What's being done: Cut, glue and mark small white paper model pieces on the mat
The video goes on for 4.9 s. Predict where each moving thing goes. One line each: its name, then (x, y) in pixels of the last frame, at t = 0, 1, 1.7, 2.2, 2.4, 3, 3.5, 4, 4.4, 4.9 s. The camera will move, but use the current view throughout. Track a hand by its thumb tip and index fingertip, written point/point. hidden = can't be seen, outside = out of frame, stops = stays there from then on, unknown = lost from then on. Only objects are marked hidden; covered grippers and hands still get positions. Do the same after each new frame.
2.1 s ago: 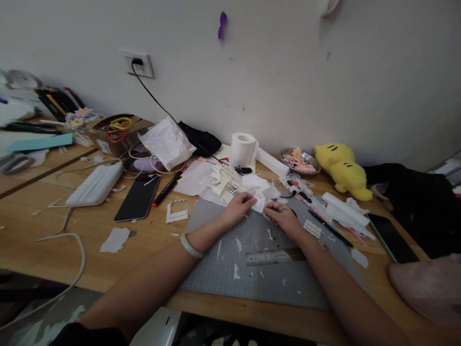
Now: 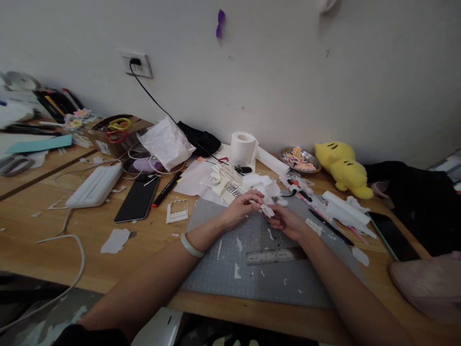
left hand: (263, 206)/(263, 207) (265, 209)/(264, 209) (261, 203)/(260, 201) (260, 209)/(259, 205) (259, 207)/(256, 204) (259, 208)/(254, 205) (258, 208)/(254, 206) (258, 207)/(254, 205) (259, 209)/(254, 205) (260, 205)/(254, 201)

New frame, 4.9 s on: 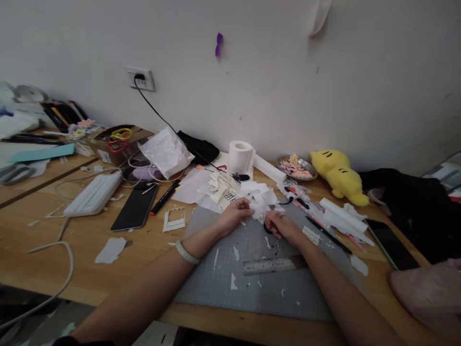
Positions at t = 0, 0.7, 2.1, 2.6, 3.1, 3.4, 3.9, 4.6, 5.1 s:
small jagged white paper cutout: (258, 213) (248, 217) (254, 222) (254, 224) (253, 221) (254, 221) (253, 219) (244, 210) (248, 211)
left hand: (256, 212)/(250, 208) (245, 212)/(242, 215) (250, 216)/(251, 223) (249, 219)/(250, 226) (248, 216)/(250, 224) (247, 216)/(250, 224) (248, 215)/(249, 222) (247, 209)/(247, 209) (246, 207)/(244, 206)

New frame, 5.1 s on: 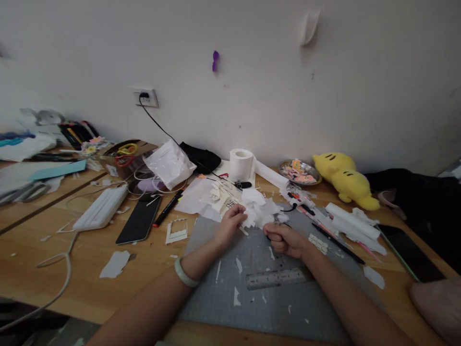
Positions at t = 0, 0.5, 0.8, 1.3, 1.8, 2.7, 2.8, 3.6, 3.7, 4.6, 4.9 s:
small jagged white paper cutout: (249, 220) (253, 226) (253, 225) (254, 228) (255, 228) (255, 221) (253, 219) (257, 221) (257, 221) (257, 214) (259, 217)
left hand: (247, 217)/(245, 215) (252, 224)/(250, 221) (251, 222)/(250, 220) (254, 225)/(252, 221) (254, 224)/(253, 222) (252, 218)/(248, 219) (250, 216)/(246, 218) (255, 218)/(249, 219) (255, 218)/(249, 219) (253, 215)/(253, 213) (251, 215)/(255, 218)
right hand: (264, 226)/(268, 233) (260, 227)/(270, 233) (261, 224)/(270, 230) (259, 225)/(269, 231) (259, 225)/(269, 231) (259, 224)/(267, 230) (259, 225)/(267, 230) (261, 223)/(269, 229) (261, 224)/(269, 230) (259, 239)/(261, 238) (260, 243)/(259, 244)

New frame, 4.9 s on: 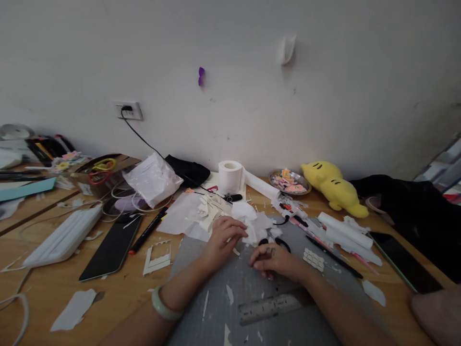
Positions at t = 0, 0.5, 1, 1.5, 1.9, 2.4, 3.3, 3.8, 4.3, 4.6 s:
small jagged white paper cutout: (250, 235) (244, 225) (248, 239) (252, 265) stops
black-handled scissors: (273, 243) (273, 243) (273, 243) (273, 243) (273, 243) (273, 243) (273, 243) (267, 257) (277, 261) (293, 277)
plain white paper piece: (243, 209) (243, 209) (243, 209) (243, 209) (243, 211) (244, 215) (247, 220) (247, 218) stops
left hand: (242, 234)/(246, 237) (237, 223)/(235, 224) (245, 232)/(246, 235) (251, 241)/(254, 248) (236, 224)/(241, 224) (235, 221)/(237, 214) (238, 224)/(241, 223) (242, 238)/(243, 227) (240, 244)/(245, 225) (236, 240)/(243, 222)
right hand: (252, 266)/(251, 266) (265, 249)/(260, 247) (281, 223)/(280, 233) (275, 229)/(274, 236) (250, 221)/(246, 211) (249, 232)/(245, 227) (261, 235)/(253, 239) (265, 250)/(275, 246) (280, 258)/(286, 256) (302, 272)/(305, 271)

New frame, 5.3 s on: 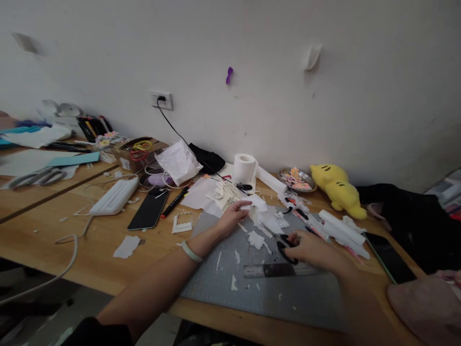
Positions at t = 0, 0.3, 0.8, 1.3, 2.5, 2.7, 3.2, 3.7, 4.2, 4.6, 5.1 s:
black-handled scissors: (283, 245) (274, 216) (265, 206) (265, 211) (274, 235) (272, 234) (271, 244) (261, 237) stops
plain white paper piece: (254, 203) (254, 203) (253, 203) (254, 205) (253, 207) (253, 208) (254, 208) (255, 210) (254, 212) (259, 215) (261, 215)
left hand: (249, 212)/(252, 204) (252, 210)/(253, 205) (253, 213)/(254, 206) (250, 210)/(252, 205) (254, 223)/(259, 213) (256, 222)/(261, 212) (256, 221)/(260, 208) (258, 225)/(261, 208) (259, 226)/(260, 204) (260, 231)/(261, 205) (260, 232)/(257, 199)
right hand: (287, 249)/(289, 245) (259, 220)/(264, 219) (252, 214)/(257, 215) (259, 219)/(258, 218) (268, 231)/(269, 253) (273, 228)/(267, 254) (271, 240)/(269, 268) (257, 233)/(258, 255) (255, 230)/(256, 249) (257, 232)/(260, 250) (257, 234)/(260, 249)

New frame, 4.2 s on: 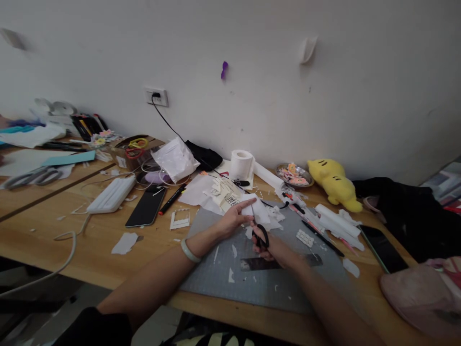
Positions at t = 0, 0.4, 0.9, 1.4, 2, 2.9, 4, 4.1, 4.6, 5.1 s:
left hand: (255, 220)/(256, 199) (257, 225)/(258, 200) (256, 226)/(253, 194) (255, 228)/(249, 192) (254, 225)/(259, 200) (252, 212)/(252, 200) stops
right hand: (251, 224)/(252, 242) (253, 226)/(256, 244) (253, 228)/(257, 242) (253, 231)/(257, 242) (264, 224)/(258, 250) (257, 229)/(258, 249) (254, 233)/(256, 251) stops

